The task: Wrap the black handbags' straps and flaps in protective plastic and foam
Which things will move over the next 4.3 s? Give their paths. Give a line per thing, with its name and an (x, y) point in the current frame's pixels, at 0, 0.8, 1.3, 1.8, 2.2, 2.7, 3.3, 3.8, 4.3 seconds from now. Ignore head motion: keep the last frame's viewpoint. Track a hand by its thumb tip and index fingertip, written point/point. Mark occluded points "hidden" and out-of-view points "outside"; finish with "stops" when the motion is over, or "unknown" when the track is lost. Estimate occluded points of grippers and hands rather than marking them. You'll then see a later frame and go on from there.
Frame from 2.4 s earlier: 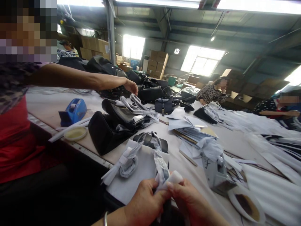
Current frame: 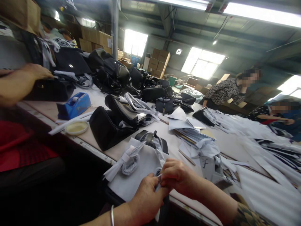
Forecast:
left hand: (170, 185)/(168, 192) (170, 182)/(167, 192) (169, 187)/(164, 193) (174, 185)/(167, 193) (174, 187)/(167, 190) (173, 183)/(166, 194) (168, 183)/(165, 198) (168, 181)/(163, 194) (167, 181)/(161, 196)
right hand: (160, 182)/(163, 187) (166, 184)/(166, 186) (171, 192)/(166, 190) (172, 196)/(165, 187) (169, 193)/(165, 186) (169, 186)/(165, 183) (163, 181)/(164, 184) stops

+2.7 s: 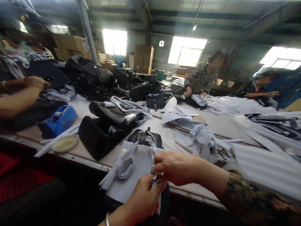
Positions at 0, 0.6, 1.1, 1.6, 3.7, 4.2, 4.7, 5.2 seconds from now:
foam-wrapped strap bundle: (156, 178) (152, 178) (151, 175) (150, 177) hidden hidden (159, 172) (156, 169)
left hand: (167, 178)/(163, 189) (162, 179)/(162, 194) (162, 176)/(160, 190) (161, 177)/(158, 192) unknown
right hand: (163, 181)/(160, 179) (158, 178)/(160, 180) (158, 178)/(161, 181) (157, 180)/(158, 182) (221, 149)/(221, 152) (220, 165)/(223, 167) (180, 178)/(185, 191) (157, 176)/(162, 186)

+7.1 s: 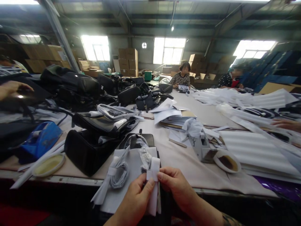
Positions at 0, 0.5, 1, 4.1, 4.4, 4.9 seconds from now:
black handbag: (134, 175) (134, 175) hidden (157, 170) (160, 169) (165, 168)
left hand: (155, 180)/(157, 178) (133, 174)/(129, 169) (133, 199)/(132, 181) unknown
right hand: (157, 175)/(155, 182) (168, 180)/(164, 174) unknown

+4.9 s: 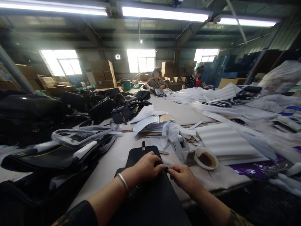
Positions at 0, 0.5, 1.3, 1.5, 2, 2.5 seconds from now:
black handbag: (147, 193) (151, 183) (150, 180) (150, 180) (150, 180) (150, 183)
left hand: (164, 164)/(161, 163) (160, 156)/(157, 163) (151, 162)/(156, 165) (151, 161)/(155, 166) (154, 161)/(158, 166) (159, 160)/(158, 166)
right hand: (169, 168)/(170, 177) (161, 155)/(157, 153) (162, 160)/(162, 157) stops

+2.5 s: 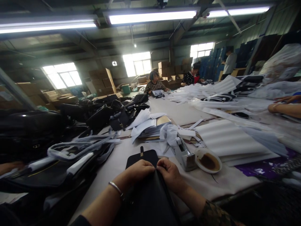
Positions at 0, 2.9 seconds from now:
black handbag: (146, 197) (132, 216)
left hand: (155, 170)/(155, 176) (112, 182)/(117, 189)
right hand: (158, 167)/(158, 168) (151, 186)/(150, 183)

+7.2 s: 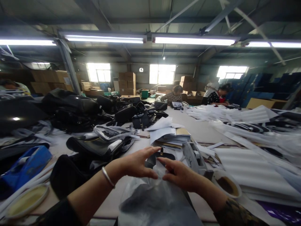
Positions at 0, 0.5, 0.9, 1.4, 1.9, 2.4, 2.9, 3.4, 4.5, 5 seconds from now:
thin white wrapping sheet: (157, 198) (152, 184) (157, 190) (162, 189) (161, 194) (162, 201) (159, 194) (162, 193) (167, 167) (167, 167)
left hand: (157, 176)/(160, 150) (148, 149)/(146, 153) (141, 163)/(141, 157) (171, 211)/(173, 183) (168, 215)/(171, 183) (168, 217)/(170, 182) (163, 184)/(162, 168) (167, 204)/(171, 179) unknown
right hand: (166, 176)/(157, 158) (175, 177)/(175, 176) (178, 168)/(181, 172) (180, 169)/(178, 161) outside/(171, 219) outside (162, 191)/(164, 173) (173, 165)/(174, 163) (216, 189)/(211, 176) outside

